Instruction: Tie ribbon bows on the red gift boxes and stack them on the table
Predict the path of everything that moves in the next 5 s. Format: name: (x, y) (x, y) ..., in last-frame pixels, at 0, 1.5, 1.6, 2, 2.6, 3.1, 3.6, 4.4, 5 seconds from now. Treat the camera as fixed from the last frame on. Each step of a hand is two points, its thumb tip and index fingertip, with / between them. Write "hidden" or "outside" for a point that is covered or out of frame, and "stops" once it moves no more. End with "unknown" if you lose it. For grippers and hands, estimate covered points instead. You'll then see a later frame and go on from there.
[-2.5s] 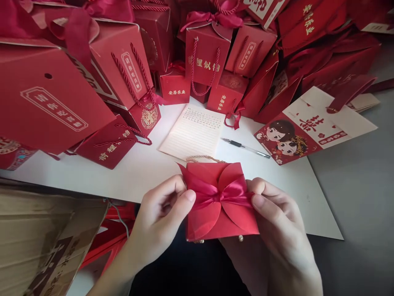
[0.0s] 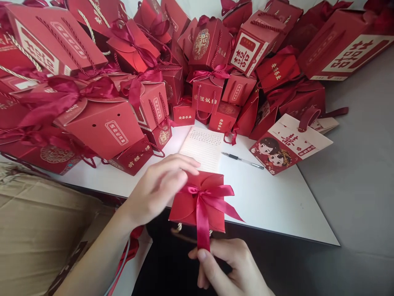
red gift box with gold rope handles: (199, 202) (207, 199) (208, 199) (208, 199) (208, 199) (204, 199) stops
left hand: (190, 170)/(199, 176) (201, 192)/(204, 196) (201, 192)/(204, 196) (202, 192)/(204, 195) (205, 189)/(206, 190) (190, 181)/(184, 190) (186, 184)/(179, 199) (189, 188)/(183, 200) (186, 183)/(186, 188)
right hand: (196, 247)/(192, 278) (238, 238)/(222, 237) (251, 213)/(238, 215) (236, 212)/(246, 241) (262, 209)/(257, 221) (212, 173)/(224, 191) (225, 185)/(230, 202) (204, 196)/(196, 187) (200, 234)/(196, 242)

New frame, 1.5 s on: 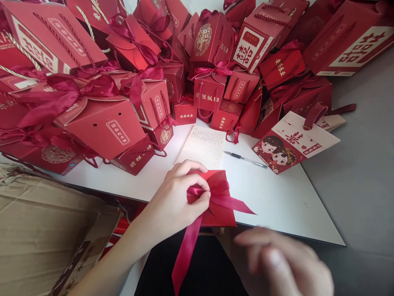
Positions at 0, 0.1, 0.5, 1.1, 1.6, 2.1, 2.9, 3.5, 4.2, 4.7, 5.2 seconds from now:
left hand: (204, 192)/(207, 196) (204, 193)/(207, 196) (205, 192)/(207, 196) (208, 190)/(209, 190) (193, 181)/(187, 190) (189, 184)/(182, 200) (192, 188)/(186, 201) (189, 183)/(189, 188) (206, 188)/(209, 194) (208, 192)/(210, 192) (191, 184)/(178, 202)
right hand: (244, 240)/(226, 238) (256, 214)/(242, 216) (240, 213)/(251, 242) (268, 210)/(262, 222) (215, 173)/(228, 191) (229, 185)/(234, 203) (207, 196)/(200, 187) (204, 236)/(201, 245) (202, 265)/(195, 273) (264, 195)/(254, 209) (226, 178)/(235, 196)

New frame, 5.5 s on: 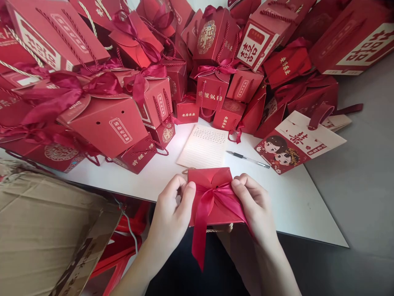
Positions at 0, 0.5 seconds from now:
left hand: (192, 183)/(184, 201) (207, 191)/(195, 189)
right hand: (233, 179)/(239, 197) (231, 189)/(234, 176)

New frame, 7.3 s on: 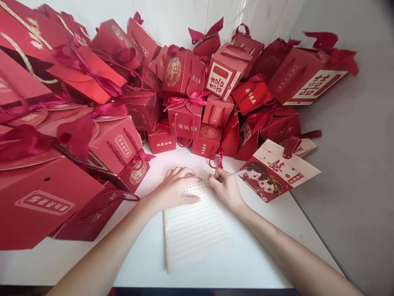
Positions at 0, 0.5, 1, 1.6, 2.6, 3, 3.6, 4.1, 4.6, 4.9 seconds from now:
tapered red gift box with white lettering: (40, 193) (40, 193) (40, 193) (40, 205) (0, 242) (128, 257) (132, 252) hidden hidden outside
black and clear pen: (229, 174) (223, 173) (226, 172) (199, 228) stops
right hand: (209, 175)/(217, 183) (210, 178)/(218, 184) (211, 176)/(219, 184) (209, 174)/(201, 166) unknown

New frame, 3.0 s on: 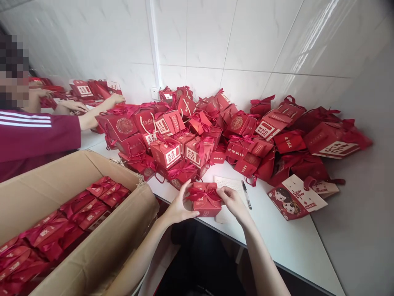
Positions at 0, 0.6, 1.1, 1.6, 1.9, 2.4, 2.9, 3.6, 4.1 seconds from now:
left hand: (198, 212)/(190, 179) (179, 191)/(177, 200) (185, 140)/(189, 153) (170, 145)/(167, 163) (202, 195)/(201, 191) (200, 200)/(194, 203) (194, 199)/(184, 205) (195, 193)/(192, 199) (193, 197)/(196, 202)
right hand: (217, 186)/(222, 197) (243, 187)/(244, 197) (255, 144)/(241, 154) (263, 157)/(261, 184) (212, 199)/(222, 204) (217, 191)/(226, 201) (218, 197)/(224, 207) (209, 192)/(204, 193) (209, 192)/(207, 189)

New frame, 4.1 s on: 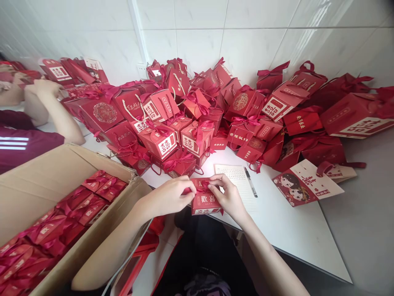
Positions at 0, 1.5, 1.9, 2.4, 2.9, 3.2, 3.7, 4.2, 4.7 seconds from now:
left hand: (191, 193)/(195, 197) (202, 189)/(205, 183) (205, 186)/(206, 184) (200, 185)/(202, 185) (198, 185)/(200, 186) (194, 194)/(197, 194) (198, 200)/(202, 201) (200, 202)/(201, 200) (200, 196)/(197, 192)
right hand: (209, 185)/(207, 181) (209, 187)/(211, 187) (212, 186)/(213, 186) (211, 191)/(211, 190) (217, 190)/(211, 193) (226, 196)/(220, 197) (215, 195)/(219, 202) stops

